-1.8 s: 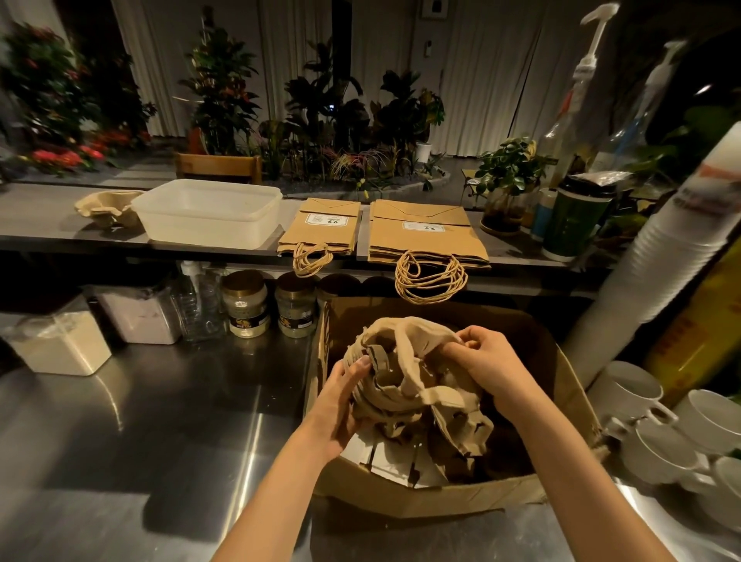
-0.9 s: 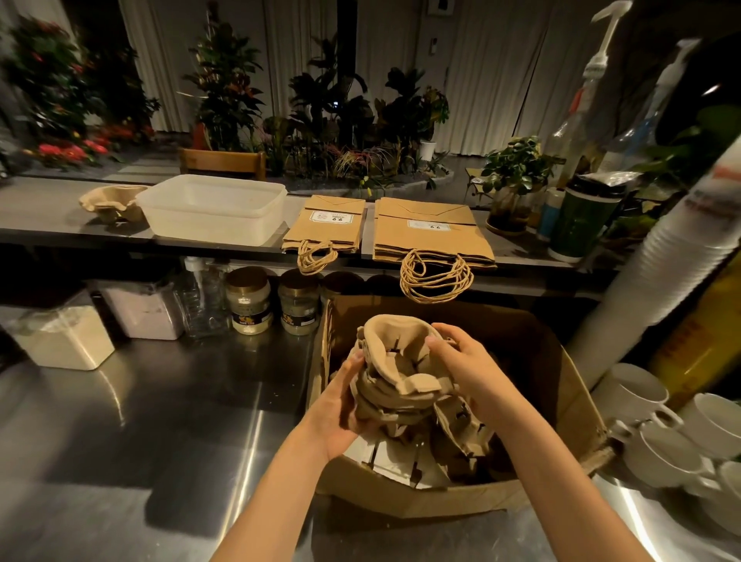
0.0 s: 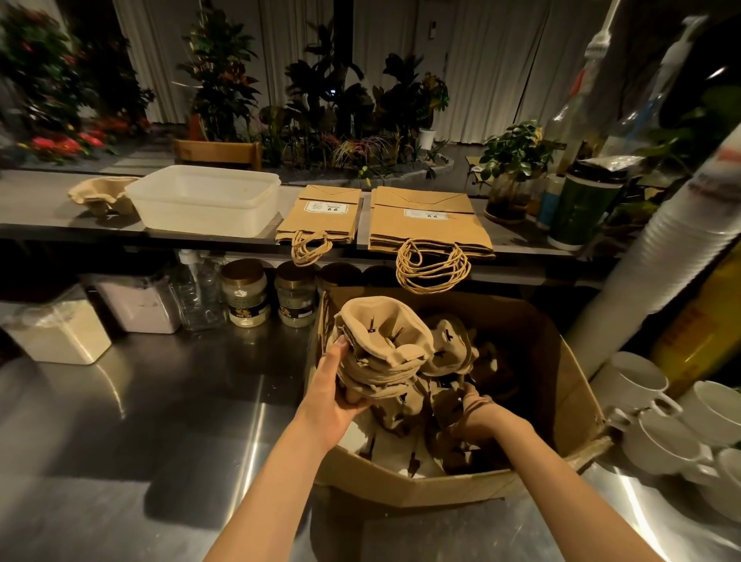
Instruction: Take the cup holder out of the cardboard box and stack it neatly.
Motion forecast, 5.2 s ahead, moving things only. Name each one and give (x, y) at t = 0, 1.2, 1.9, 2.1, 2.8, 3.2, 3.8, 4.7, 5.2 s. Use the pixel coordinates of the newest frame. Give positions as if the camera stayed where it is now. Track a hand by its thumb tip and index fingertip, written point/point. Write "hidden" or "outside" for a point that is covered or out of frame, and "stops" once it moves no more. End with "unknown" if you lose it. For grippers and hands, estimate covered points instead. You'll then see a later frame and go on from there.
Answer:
brown pulp cup holder: hidden hidden hidden (474, 443) (461, 359) (453, 303) (389, 321) hidden hidden
right hand: (447, 432)/(468, 381) (423, 434)/(465, 387) (469, 430)/(475, 398) (462, 440)/(465, 417) (478, 343)/(469, 345) (478, 303)/(469, 287) (392, 353)/(388, 338) (432, 426)/(409, 405) (418, 430)/(409, 422)

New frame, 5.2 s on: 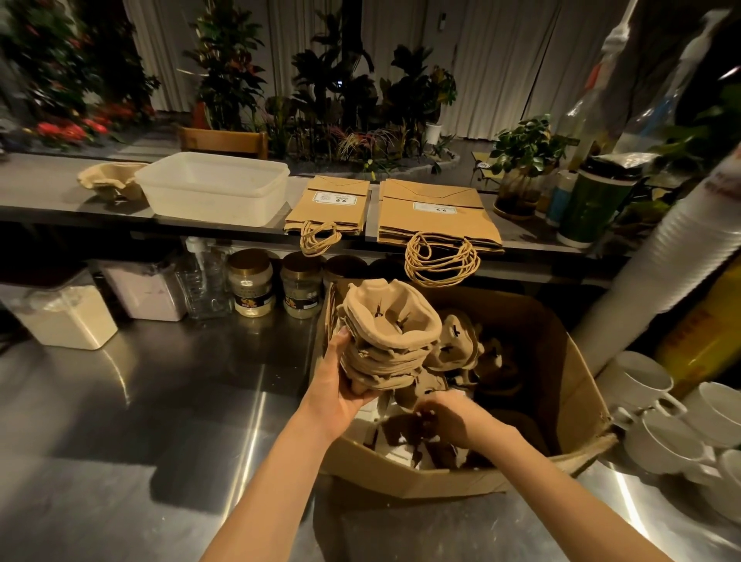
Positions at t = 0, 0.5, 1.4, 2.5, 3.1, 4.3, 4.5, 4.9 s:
tall stack of brown pulp cup holders: (388, 335) (390, 337) (391, 343) (393, 335) (398, 337) (389, 321) (363, 316) (311, 297)
brown pulp cup holder: (406, 438) (482, 299) (397, 312) hidden hidden hidden hidden hidden
brown pulp cup holder: (454, 433) (454, 433) (454, 433) (460, 442) (477, 294) (389, 283) hidden hidden
left hand: (347, 332)/(369, 330) (352, 332)/(373, 335) (357, 330)/(377, 335) (352, 333)/(364, 333) (356, 332)/(371, 334) (333, 313)/(365, 314) (311, 307)/(349, 316) (252, 284)/(279, 298)
right hand: (422, 422)/(413, 415) (484, 301)/(479, 294) (431, 291)/(418, 320) (467, 427)/(470, 403) (496, 297)/(493, 290) (415, 287)/(399, 307) (404, 271)/(363, 309) (347, 260)/(314, 289)

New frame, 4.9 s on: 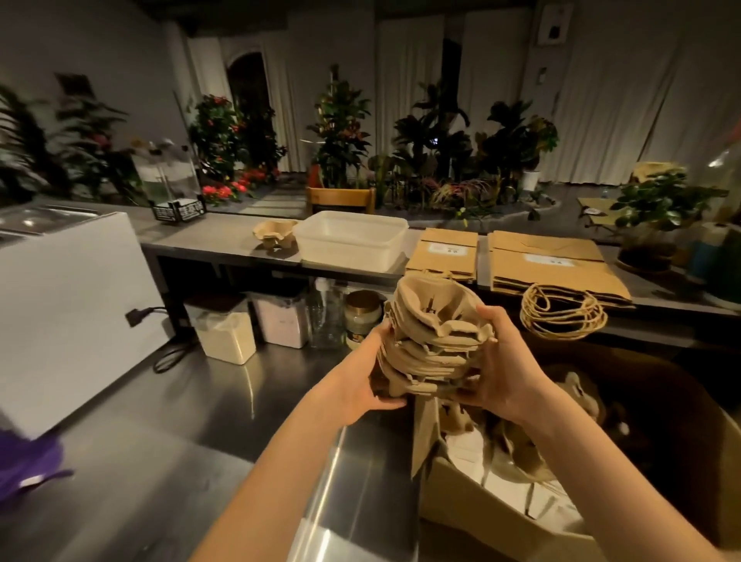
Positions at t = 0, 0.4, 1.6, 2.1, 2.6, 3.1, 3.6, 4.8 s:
tall stack of brown pulp cup holders: (433, 336) (320, 283) (264, 196) (267, 209) stops
left hand: (390, 321)/(405, 334) (291, 252)/(309, 274) (249, 169)/(260, 190) (250, 186)/(258, 210) (239, 176)/(254, 204) (219, 180)/(225, 181) (353, 272)/(361, 270) (489, 387)/(496, 391)
right hand: (473, 306)/(439, 330) (348, 258)/(341, 277) (273, 167)/(273, 196) (282, 189)/(272, 204) (277, 173)/(286, 190) (287, 180)/(290, 190) (383, 268)/(369, 272) (575, 414)/(591, 399)

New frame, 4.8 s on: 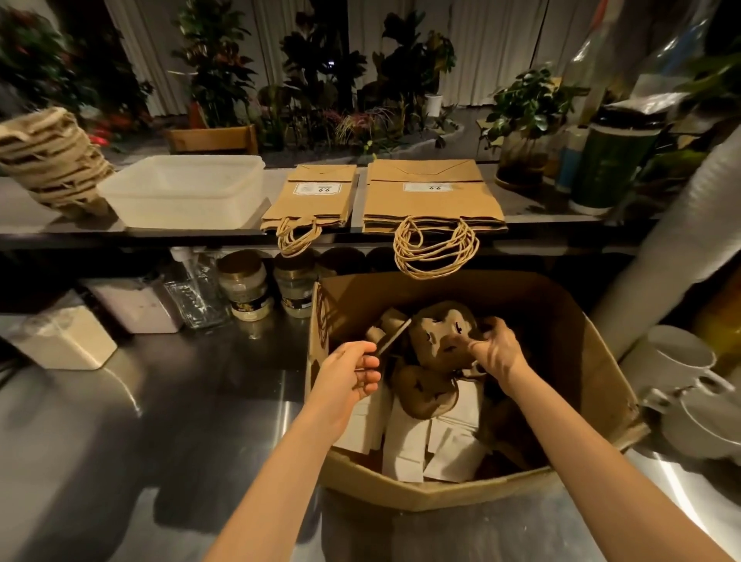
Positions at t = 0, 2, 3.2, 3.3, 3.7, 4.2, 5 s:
short stack of brown pulp cup holders: (389, 333) (378, 373) (375, 372) (375, 371) (377, 371) (374, 366) (369, 384)
brown pulp cup holder: (445, 336) (434, 368) (401, 433) (397, 433) (395, 442) (438, 402) (400, 322)
left hand: (369, 347)/(379, 348) (356, 335)/(367, 342) (353, 333)/(365, 337) (354, 332)/(364, 336) (354, 331)/(367, 338) (341, 329)/(363, 332) (352, 335)/(357, 321)
right hand: (465, 348)/(480, 328) (443, 344)/(451, 350) (417, 414)/(412, 370) (412, 426)/(401, 383) (405, 477)/(393, 447) (448, 405)/(442, 394) (385, 362)/(389, 315)

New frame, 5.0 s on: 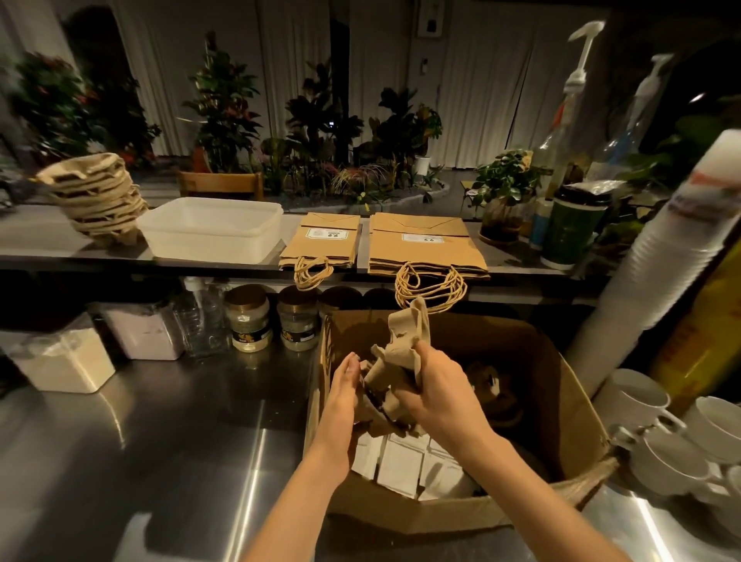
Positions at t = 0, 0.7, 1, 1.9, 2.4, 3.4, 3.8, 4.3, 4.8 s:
short stack of brown pulp cup holders: (373, 403) (370, 405) (364, 399) (340, 370) (343, 372) (379, 413) (373, 415) (382, 416) (370, 417)
brown pulp cup holder: (402, 348) (387, 353) (377, 363) hidden hidden hidden hidden hidden hidden
brown pulp cup holder: hidden hidden hidden (396, 390) (401, 392) (421, 354) (405, 369) (404, 374) (382, 396)
left hand: (362, 357)/(362, 349) (361, 365)/(365, 348) (349, 361)/(370, 362) (317, 343)/(331, 341) (323, 344)/(334, 343) (376, 373)/(354, 357) (372, 385)/(346, 359) (379, 389)/(363, 366) (358, 381)/(363, 372)
right hand: (389, 382)/(393, 342) (370, 363)/(361, 362) (360, 387)/(370, 397) (416, 390)/(436, 392) (397, 386)/(410, 382) (419, 373)/(422, 362) (397, 384)/(401, 369) (397, 372)/(387, 373) (354, 418)/(342, 377)

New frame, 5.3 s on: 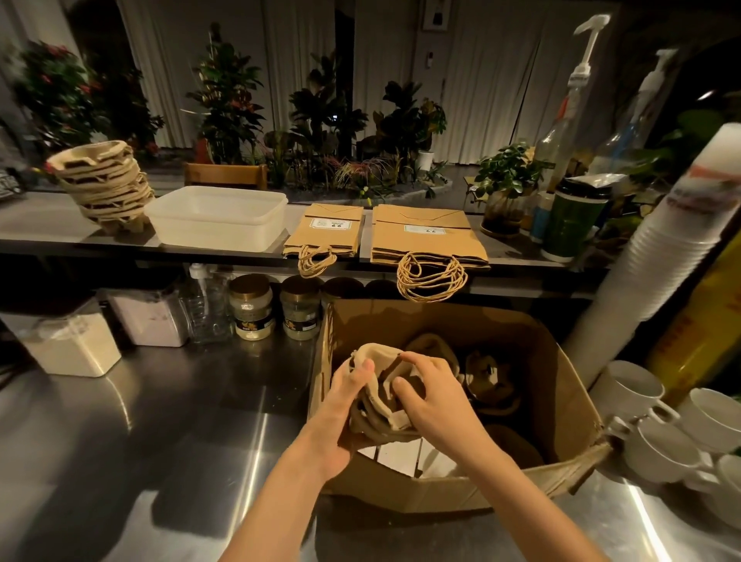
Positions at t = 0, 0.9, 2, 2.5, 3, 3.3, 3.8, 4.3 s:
short stack of brown pulp cup holders: (383, 396) (340, 338) (348, 343) (359, 355) (364, 376) (368, 380) (367, 384) (372, 392)
brown pulp cup holder: (432, 355) (432, 355) (418, 357) (431, 351) (454, 320) (420, 341) (406, 345) (399, 349)
left hand: (374, 360)/(378, 359) (317, 312)/(335, 313) (333, 323)/(341, 321) (345, 335)/(351, 331) (354, 357)/(346, 341) (364, 361)/(345, 342) (360, 361)/(348, 345) (364, 373)/(366, 347)
right hand: (394, 372)/(394, 345) (402, 408)/(406, 373) (426, 362)/(436, 369) (451, 365)/(451, 368) (457, 338)/(448, 333) (417, 361)/(412, 359) (403, 359)/(406, 363) (408, 368)/(406, 341)

